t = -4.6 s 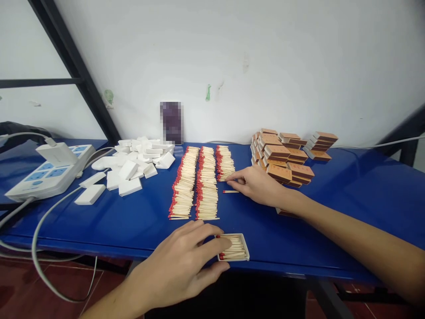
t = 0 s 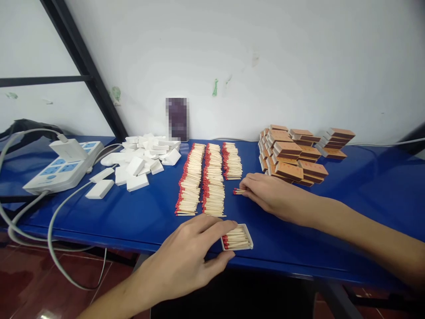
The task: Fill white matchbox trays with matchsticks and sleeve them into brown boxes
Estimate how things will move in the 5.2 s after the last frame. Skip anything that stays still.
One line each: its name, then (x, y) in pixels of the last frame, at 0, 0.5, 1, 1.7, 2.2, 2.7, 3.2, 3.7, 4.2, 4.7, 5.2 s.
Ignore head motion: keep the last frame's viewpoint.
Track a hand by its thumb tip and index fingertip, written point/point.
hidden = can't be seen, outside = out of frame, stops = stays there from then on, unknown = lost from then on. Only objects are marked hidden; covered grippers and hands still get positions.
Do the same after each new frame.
white matchbox tray: (236, 237) (237, 238) (234, 236) (234, 238) (238, 237) (241, 238) (241, 239) (229, 246) (277, 216) hidden hidden
brown matchbox sleeve: (297, 204) (297, 204) (297, 204) (297, 204) (298, 207) (299, 209) (270, 243) (246, 246) (298, 216) (345, 148) (343, 148)
small bunch of matchsticks: (239, 191) (241, 190) (236, 230) (234, 233) hidden hidden hidden hidden hidden hidden hidden
left hand: (228, 250)/(239, 227) (230, 252)/(240, 229) (227, 251)/(230, 204) (230, 251)/(232, 240) (232, 252)/(244, 241) (232, 253)/(242, 239) (233, 257)/(234, 244) (238, 267)/(238, 231) (247, 310)/(245, 241) unknown
right hand: (241, 192)/(247, 198) (247, 192)/(250, 197) (244, 232)/(252, 237) (245, 240)/(247, 252) (259, 222)/(262, 233) (307, 222)/(291, 202) (275, 254)/(259, 222) (254, 264)/(235, 236) (309, 226)/(297, 206) (343, 149)/(343, 148) (342, 149)/(338, 150)

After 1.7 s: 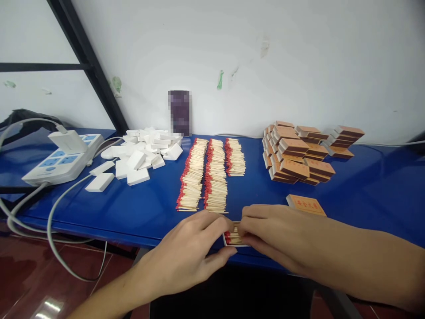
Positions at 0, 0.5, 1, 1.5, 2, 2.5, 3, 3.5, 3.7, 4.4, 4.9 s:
white matchbox tray: (236, 235) (240, 234) (243, 236) (243, 237) (231, 243) (282, 214) hidden hidden hidden hidden hidden
brown matchbox sleeve: (306, 206) (305, 207) (304, 207) (274, 241) (249, 244) (304, 215) (352, 147) (349, 147) (347, 147) stops
left hand: (232, 248)/(234, 237) (234, 249)/(246, 238) (234, 250)/(244, 236) (235, 254)/(236, 241) (240, 265)/(241, 228) (250, 309)/(249, 239) unknown
right hand: (247, 238)/(249, 249) (263, 220)/(265, 231) (311, 221)/(295, 200) (277, 252)/(262, 220) (256, 261)/(238, 233) (316, 226)/(305, 204) (351, 147)/(351, 147) (349, 147)/(345, 148) (351, 145)/(348, 148) (301, 181)/(297, 164) (310, 184)/(299, 176)

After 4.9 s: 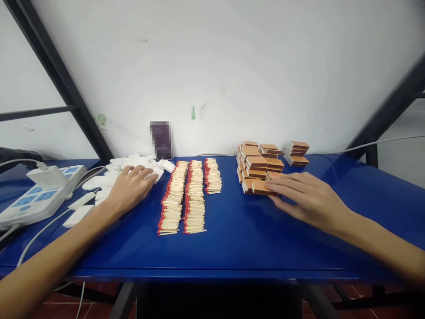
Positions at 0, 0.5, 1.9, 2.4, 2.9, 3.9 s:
brown matchbox sleeve: (262, 187) (259, 208) hidden hidden hidden hidden
left hand: (153, 180)/(156, 180) (219, 258)/(228, 244) (225, 307)/(240, 309) (226, 316)/outside (204, 281)/(228, 275) (200, 272)/(217, 265)
right hand: (273, 196)/(264, 190) (241, 208)/(248, 206) (221, 195)/(223, 201) (224, 197)/(224, 201) (219, 195)/(220, 199) (217, 208)/(224, 212)

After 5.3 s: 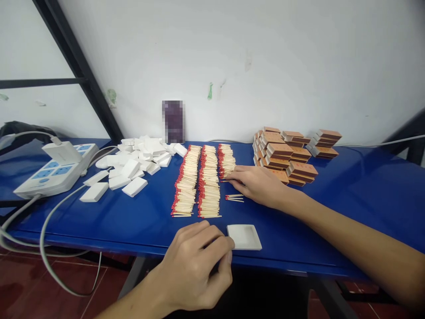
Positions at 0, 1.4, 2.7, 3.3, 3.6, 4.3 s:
right hand: (231, 180)/(224, 179) (233, 182)/(229, 183) (233, 177)/(228, 173) (235, 177)/(231, 179) (237, 177)/(234, 180) (241, 177)/(239, 179)

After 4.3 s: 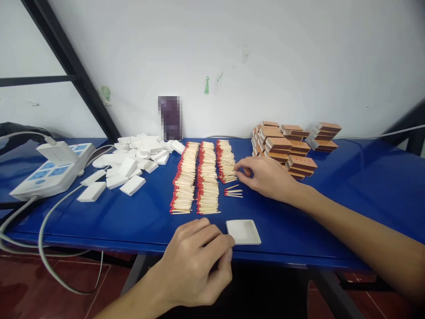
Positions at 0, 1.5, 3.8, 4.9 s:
right hand: (239, 173)/(237, 175) (231, 180)/(234, 186) (232, 180)/(231, 185) (233, 186)/(234, 191)

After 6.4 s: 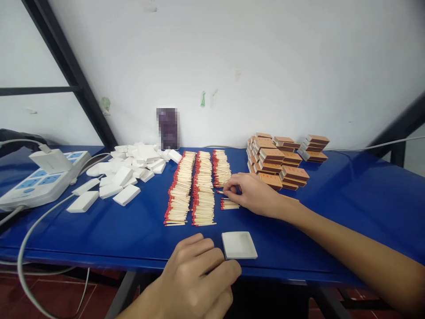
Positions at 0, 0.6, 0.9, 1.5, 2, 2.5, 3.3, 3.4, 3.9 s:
white matchbox tray: (239, 245) (239, 245) (239, 245) (239, 245) (236, 237) stops
small bunch of matchsticks: (230, 204) (230, 204) (229, 204) (230, 203) (230, 200) (232, 204) (235, 241) stops
left hand: (217, 271)/(239, 274) (217, 265)/(235, 268) (217, 261)/(235, 263) (223, 248)/(230, 230) (229, 245)/(228, 229) (228, 244)/(227, 227) (230, 244)/(228, 229) (228, 243)/(228, 226) (225, 242)/(232, 227)
right hand: (227, 191)/(229, 198) (228, 210)/(225, 201) (228, 207)/(226, 209) (231, 201)/(227, 205) (236, 200)/(233, 205) (234, 205)/(237, 214) (240, 212)/(238, 215) (240, 204)/(243, 205) (234, 206)/(235, 208)

